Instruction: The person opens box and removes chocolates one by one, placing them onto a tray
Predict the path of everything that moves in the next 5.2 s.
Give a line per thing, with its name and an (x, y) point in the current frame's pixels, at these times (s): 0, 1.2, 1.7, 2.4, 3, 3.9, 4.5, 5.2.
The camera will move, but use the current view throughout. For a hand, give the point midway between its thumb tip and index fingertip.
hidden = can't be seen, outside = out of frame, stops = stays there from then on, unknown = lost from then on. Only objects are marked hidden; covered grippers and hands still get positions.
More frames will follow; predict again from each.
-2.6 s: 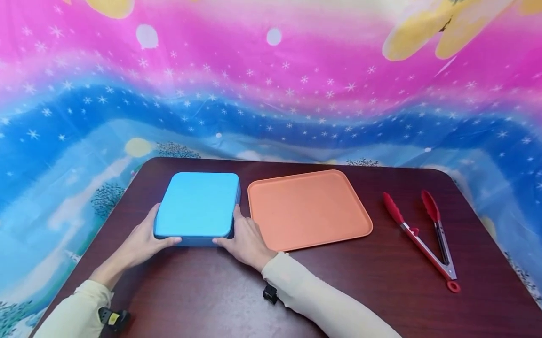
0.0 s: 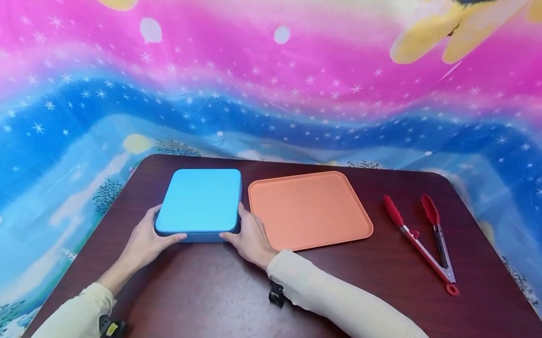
light blue box lid: (200, 200) (202, 196) (203, 192) (204, 192) (206, 190) (208, 177) (208, 180) (204, 195)
blue square box base: (202, 210) (203, 206) (205, 203) (205, 202) (208, 202) (213, 200) stops
left hand: (174, 219) (175, 214) (176, 209) (178, 208) (177, 203) (178, 193) (176, 195) (170, 211)
right hand: (232, 216) (233, 215) (237, 210) (237, 207) (237, 204) (241, 196) (243, 201) (243, 219)

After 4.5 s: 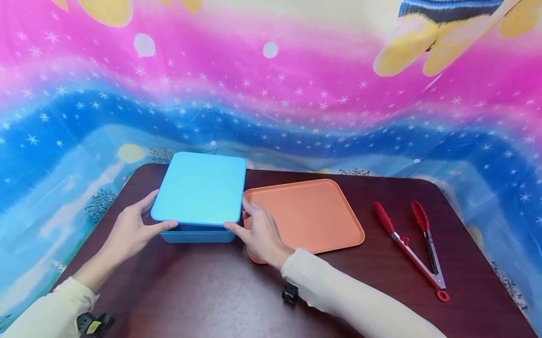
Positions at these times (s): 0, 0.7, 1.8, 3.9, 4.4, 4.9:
light blue box lid: (200, 188) (195, 204) (190, 234) (140, 285) stops
left hand: (168, 203) (162, 219) (150, 244) unknown
right hand: (234, 209) (235, 226) (230, 255) (177, 313) (173, 312) (184, 296)

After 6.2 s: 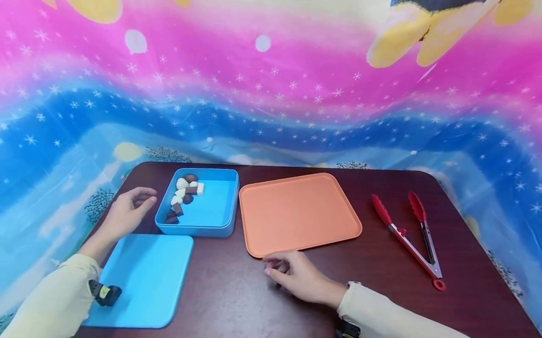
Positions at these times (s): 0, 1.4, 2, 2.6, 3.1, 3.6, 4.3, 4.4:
left hand: (157, 195) (174, 187) stops
right hand: (265, 269) (332, 239) (365, 233) (400, 229) (425, 226) (427, 232) (425, 235) (424, 235)

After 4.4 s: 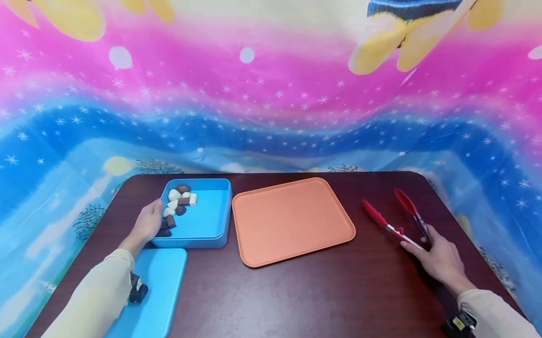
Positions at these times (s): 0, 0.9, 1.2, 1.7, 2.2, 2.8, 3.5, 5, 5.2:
red and steel tongs: (407, 235) (402, 221) (392, 222) (367, 222) (335, 226) (300, 228) (275, 226) (222, 209) (219, 207)
right hand: (415, 234) (408, 228) (396, 230) (370, 231) (341, 228) (303, 233) (279, 226) (226, 212) (225, 213)

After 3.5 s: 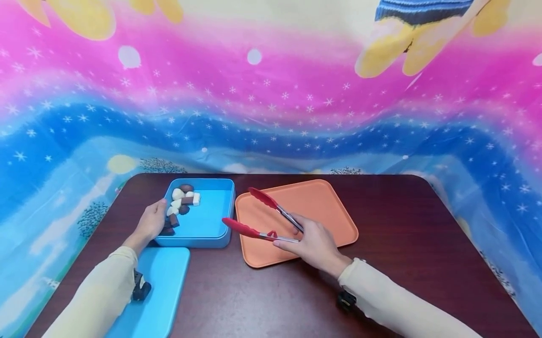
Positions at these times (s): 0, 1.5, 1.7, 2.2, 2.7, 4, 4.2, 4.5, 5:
red and steel tongs: (279, 226) (227, 208) (223, 207) (223, 204) (223, 204) (230, 205) (233, 208) (238, 211) (253, 213)
white square chocolate: (196, 198) (196, 198) (196, 198) (196, 198) (196, 196) (198, 191) (200, 193) (203, 196) (216, 197)
right hand: (282, 227) (230, 212) (229, 213) (228, 214) (228, 213) (237, 210) (241, 213) (247, 216) (261, 220)

